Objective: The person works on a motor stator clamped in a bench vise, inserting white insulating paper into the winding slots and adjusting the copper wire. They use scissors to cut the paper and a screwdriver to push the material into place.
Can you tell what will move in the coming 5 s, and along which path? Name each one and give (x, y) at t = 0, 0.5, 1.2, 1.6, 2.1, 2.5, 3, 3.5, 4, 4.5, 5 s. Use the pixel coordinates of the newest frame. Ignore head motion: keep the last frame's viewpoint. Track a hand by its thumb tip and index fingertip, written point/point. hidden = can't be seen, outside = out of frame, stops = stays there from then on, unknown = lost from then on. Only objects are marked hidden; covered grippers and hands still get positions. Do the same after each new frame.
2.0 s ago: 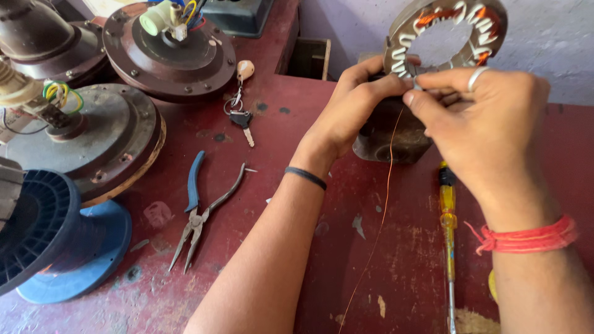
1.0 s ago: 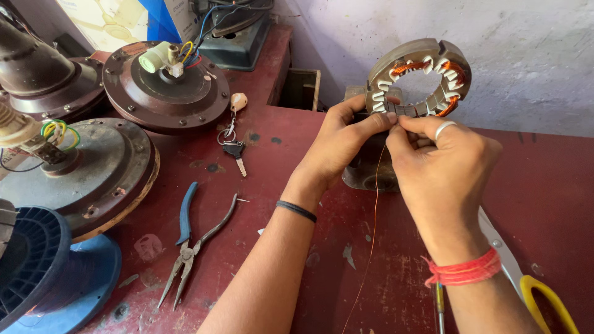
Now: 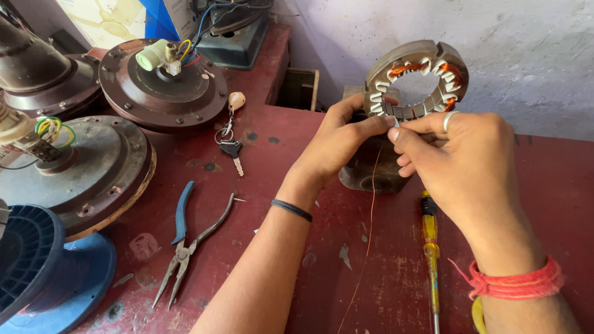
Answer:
small white insulating paper piece: (395, 122) (394, 123) (393, 122) (390, 122) (385, 123) (394, 121) (393, 122) (419, 125) (442, 128) (426, 129) (401, 122)
left hand: (386, 121)/(393, 110) (388, 126)/(398, 95) (378, 128)/(392, 102) (375, 119)/(391, 102) (375, 111)/(389, 97) (377, 114)/(394, 96) (386, 113)/(394, 93) (383, 115)/(394, 95) (401, 125)/(395, 100) (399, 128)/(397, 95) (396, 128)/(401, 99)
right hand: (395, 133)/(398, 129) (395, 132)/(397, 125) (395, 124)/(396, 124) (399, 118)/(404, 125) (395, 113)/(396, 130) (401, 115)/(396, 130) (400, 114)/(404, 124) (399, 119)/(398, 124) (446, 123)/(444, 132) (440, 126)/(435, 125) (415, 118)/(405, 117)

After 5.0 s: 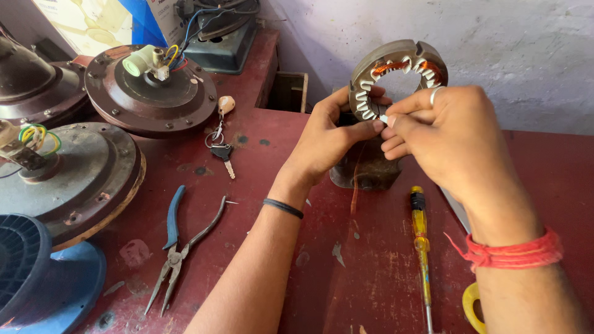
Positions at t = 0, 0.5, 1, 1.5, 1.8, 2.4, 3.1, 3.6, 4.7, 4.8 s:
small white insulating paper piece: (384, 120) (380, 120) (381, 119) (377, 121) (372, 120) hidden hidden hidden hidden hidden
left hand: (380, 126)/(384, 98) (378, 125)/(387, 94) (377, 121)/(380, 97) (371, 120)/(380, 94) (369, 118)/(377, 94) (371, 113)/(381, 95) (387, 130)/(380, 99) (388, 128)/(384, 106) (387, 122)/(382, 102) (388, 120)/(383, 102)
right hand: (397, 115)/(388, 116) (390, 117)/(383, 116) (387, 116)/(380, 114) (383, 127)/(380, 118) (378, 127)/(380, 116) (380, 125)/(381, 115) (444, 106)/(455, 114) (460, 91)/(407, 78) (459, 85)/(407, 86) (459, 86)/(406, 86)

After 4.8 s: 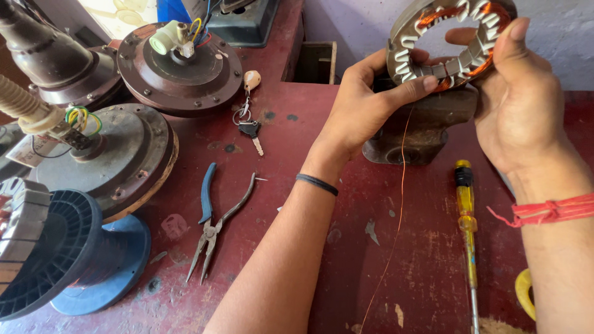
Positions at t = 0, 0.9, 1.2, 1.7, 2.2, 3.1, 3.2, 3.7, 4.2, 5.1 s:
left hand: (433, 83)/(427, 63) (430, 83)/(428, 65) (427, 84)/(426, 61) (421, 79)/(421, 65) (425, 74)/(424, 63) (424, 74)/(423, 63) (424, 77)/(424, 62) (421, 78)/(419, 60) (423, 80)/(425, 62) (425, 90)/(426, 64)
right hand: (531, 31)/(457, 41) (529, 31)/(456, 36) (529, 28)/(455, 37) (526, 31)/(452, 36) (526, 34)/(453, 37) (526, 44)/(456, 40) (528, 43)/(457, 38) (523, 45)/(454, 38) (525, 40)/(457, 32) (442, 86)/(438, 61)

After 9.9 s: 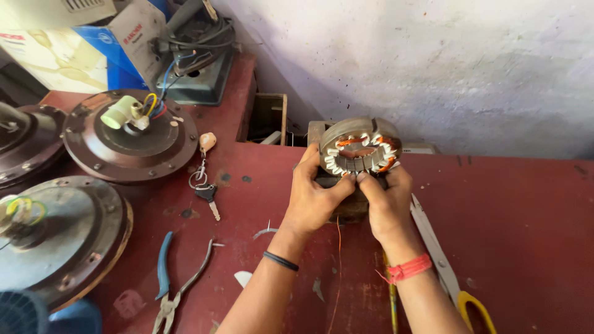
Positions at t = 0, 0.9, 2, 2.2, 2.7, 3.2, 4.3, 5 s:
yellow screwdriver with black band: (391, 286) (391, 286) (391, 286) (391, 286) (398, 296) (435, 225) (433, 229) (434, 232)
left hand: (351, 177)/(349, 162) (352, 183)/(349, 155) outside/(319, 333) outside/(321, 333) (334, 240)/(311, 203) (338, 234)/(313, 201) (338, 232)/(310, 198) (363, 218)/(314, 166)
right hand: (363, 177)/(360, 158) (364, 179)/(360, 170) (348, 300)/(351, 285) (346, 303)/(348, 291) (384, 264)/(389, 247) (448, 218)/(449, 213) (399, 212)/(401, 214) (398, 214)/(414, 205)

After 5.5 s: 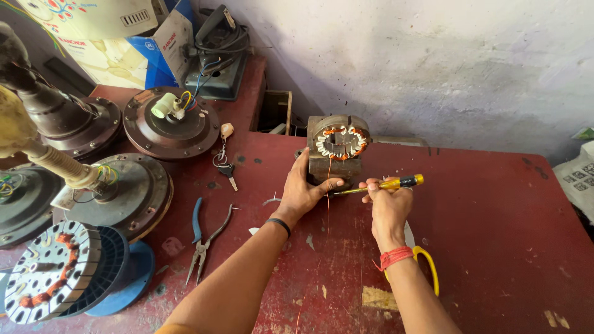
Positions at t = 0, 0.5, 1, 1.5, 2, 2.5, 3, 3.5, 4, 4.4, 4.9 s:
yellow screwdriver with black band: (377, 186) (361, 162) (371, 241) (355, 231) stops
left hand: (343, 183)/(314, 146) (339, 181)/(306, 147) (341, 180)/(308, 148) (338, 179)/(309, 147) (338, 179)/(310, 147) (339, 180)/(311, 148) (340, 178)/(309, 147) (338, 178)/(312, 148) (339, 179)/(314, 149) (339, 180)/(315, 149) (310, 168)/(310, 138)
right hand: (373, 184)/(382, 178) (353, 162)/(363, 154) (358, 226)/(368, 228) (338, 193)/(337, 199) (337, 195)/(338, 203) (332, 195)/(330, 199) (337, 194)/(331, 202) (335, 194)/(331, 202) (336, 195)/(332, 202) (336, 194)/(331, 203) (329, 194)/(331, 199)

